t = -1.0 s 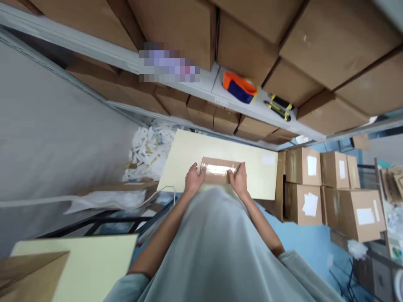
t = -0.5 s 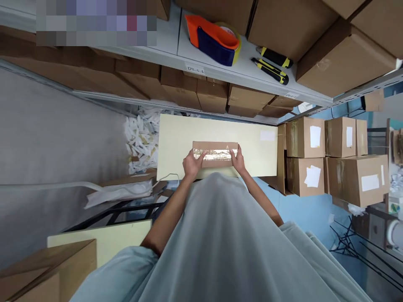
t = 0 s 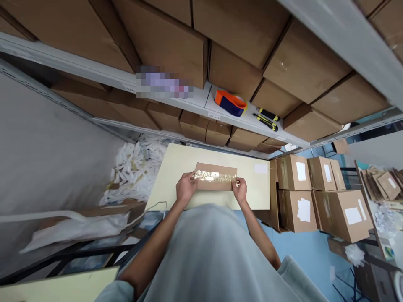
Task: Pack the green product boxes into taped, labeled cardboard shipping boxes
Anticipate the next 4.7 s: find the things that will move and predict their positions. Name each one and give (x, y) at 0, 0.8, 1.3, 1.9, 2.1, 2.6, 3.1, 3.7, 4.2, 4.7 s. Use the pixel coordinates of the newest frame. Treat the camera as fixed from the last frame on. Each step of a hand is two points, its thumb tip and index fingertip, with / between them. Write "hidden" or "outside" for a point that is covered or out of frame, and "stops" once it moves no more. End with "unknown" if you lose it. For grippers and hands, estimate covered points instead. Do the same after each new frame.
small taped cardboard box: (216, 177) (207, 171) (202, 171) stops
orange and blue tape dispenser: (230, 102) (230, 102) (226, 99) (230, 189) (233, 197) (236, 201) (238, 203) (244, 187) (241, 184) (240, 189)
left hand: (197, 178)/(197, 172) (181, 164)/(186, 155) (180, 181)/(186, 172) (231, 207)/(230, 201) (236, 211)/(235, 206) (229, 215)/(223, 205) (230, 214)/(232, 214) (203, 198)/(203, 199) (202, 183)/(201, 183) unknown
right hand: (233, 179)/(235, 180) (234, 137)/(237, 130) (227, 108)/(232, 101) (233, 195)/(227, 192) (237, 204)/(231, 202) (241, 214)/(239, 203) (243, 212)/(242, 203) (244, 194)/(247, 190) (240, 191)/(243, 188) (241, 195)/(242, 191)

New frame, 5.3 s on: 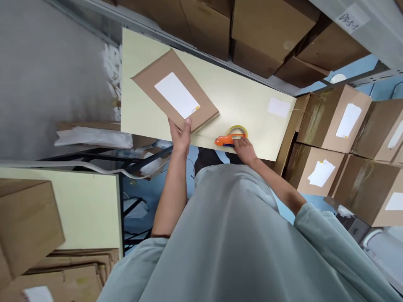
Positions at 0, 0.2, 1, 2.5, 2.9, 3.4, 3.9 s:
small taped cardboard box: (176, 93) (176, 93) (181, 105) (171, 100) (180, 105) (179, 103) (175, 102)
orange and blue tape dispenser: (232, 138) (254, 123) (206, 131) (220, 122) (226, 136) (237, 105) (232, 87)
left hand: (189, 116)/(171, 105) (189, 116)/(171, 105) (183, 110)/(171, 89) (207, 123)/(205, 101) (213, 134)/(214, 123) (211, 129)/(214, 122) (215, 123)/(217, 114)
right hand: (233, 146)/(233, 145) (250, 128)/(254, 131) (212, 136)/(204, 133) (229, 129)/(223, 124) (236, 138)/(227, 136) (244, 114)/(239, 107) (230, 93)/(238, 84)

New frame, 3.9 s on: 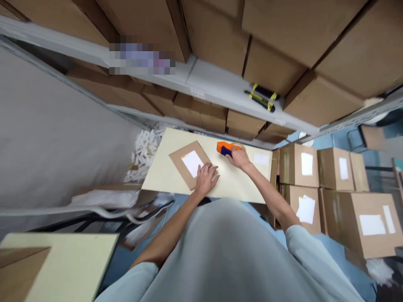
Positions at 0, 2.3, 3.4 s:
small taped cardboard box: (191, 164) (212, 165) (217, 169)
orange and blue tape dispenser: (228, 149) (219, 84) (219, 84)
left hand: (217, 174)/(218, 167) (197, 166)/(197, 158) (203, 175)/(201, 169)
right hand: (226, 154)/(231, 148) (224, 165)/(233, 159) (231, 176)/(233, 170)

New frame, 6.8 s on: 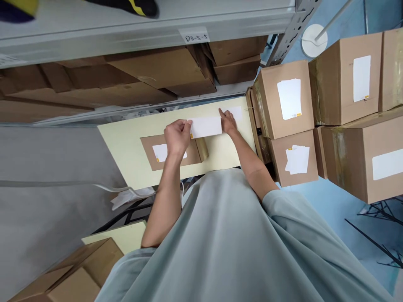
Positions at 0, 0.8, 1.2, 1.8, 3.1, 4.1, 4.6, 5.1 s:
white shipping label: (206, 127) (169, 188) (98, 196) (45, 209) (57, 206) (123, 191) (150, 182) (155, 183)
left hand: (190, 121)/(189, 129) (157, 165)/(152, 182) (99, 209)/(133, 199) (52, 240)/(76, 226) unknown
right hand: (219, 118)/(219, 109) (166, 196)/(191, 188) (99, 209)/(150, 197) (54, 211)/(110, 206) (50, 213)/(89, 203) (124, 190)/(135, 184) (149, 181)/(161, 180) (153, 194)/(168, 189)

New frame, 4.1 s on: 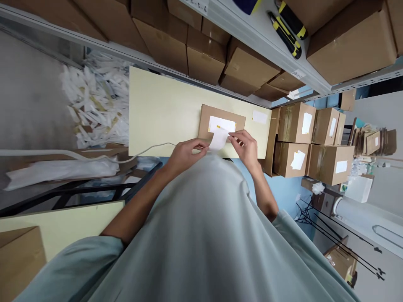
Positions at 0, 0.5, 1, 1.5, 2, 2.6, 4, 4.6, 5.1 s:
white shipping label: (219, 139) (228, 141) (235, 142) (228, 136) (222, 128) stops
left hand: (209, 149)/(207, 150) (218, 142)/(210, 134) (223, 138)/(218, 137) (216, 131)/(212, 131) (210, 124)/(207, 125) (207, 122)/(206, 122) (213, 128)/(208, 120) (223, 131)/(221, 119) (218, 131)/(215, 116)
right hand: (227, 137)/(223, 137) (242, 138)/(240, 142) (254, 145)/(248, 148) (242, 133)/(241, 137) (232, 126)/(234, 130) (232, 125)/(232, 129) (230, 128)/(232, 127) (227, 132)/(227, 121) (231, 133)/(230, 123)

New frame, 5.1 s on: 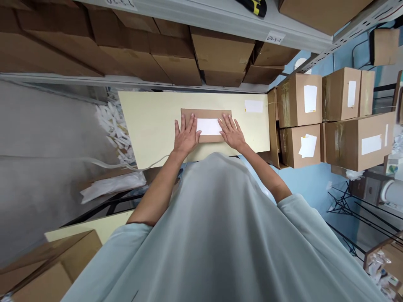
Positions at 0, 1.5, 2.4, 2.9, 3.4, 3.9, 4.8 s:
small taped cardboard box: (207, 125) (298, 98) (327, 95) stops
white shipping label: (209, 127) (301, 101) (338, 91) stops
folded strip of white labels: (254, 107) (254, 107) (254, 107) (249, 108) (247, 111) (255, 116) (249, 116)
left hand: (204, 131)/(198, 116) (284, 91)/(276, 77) (245, 123)/(244, 119) (243, 120)/(241, 115) (246, 112)/(239, 111) (248, 115)/(244, 116) (241, 117)/(236, 114)
right hand: (219, 131)/(217, 120) (304, 128)/(309, 120) (259, 117)/(260, 117) (252, 107)/(259, 107) (248, 109)/(252, 108) (257, 114)/(258, 114) (258, 114)/(255, 118)

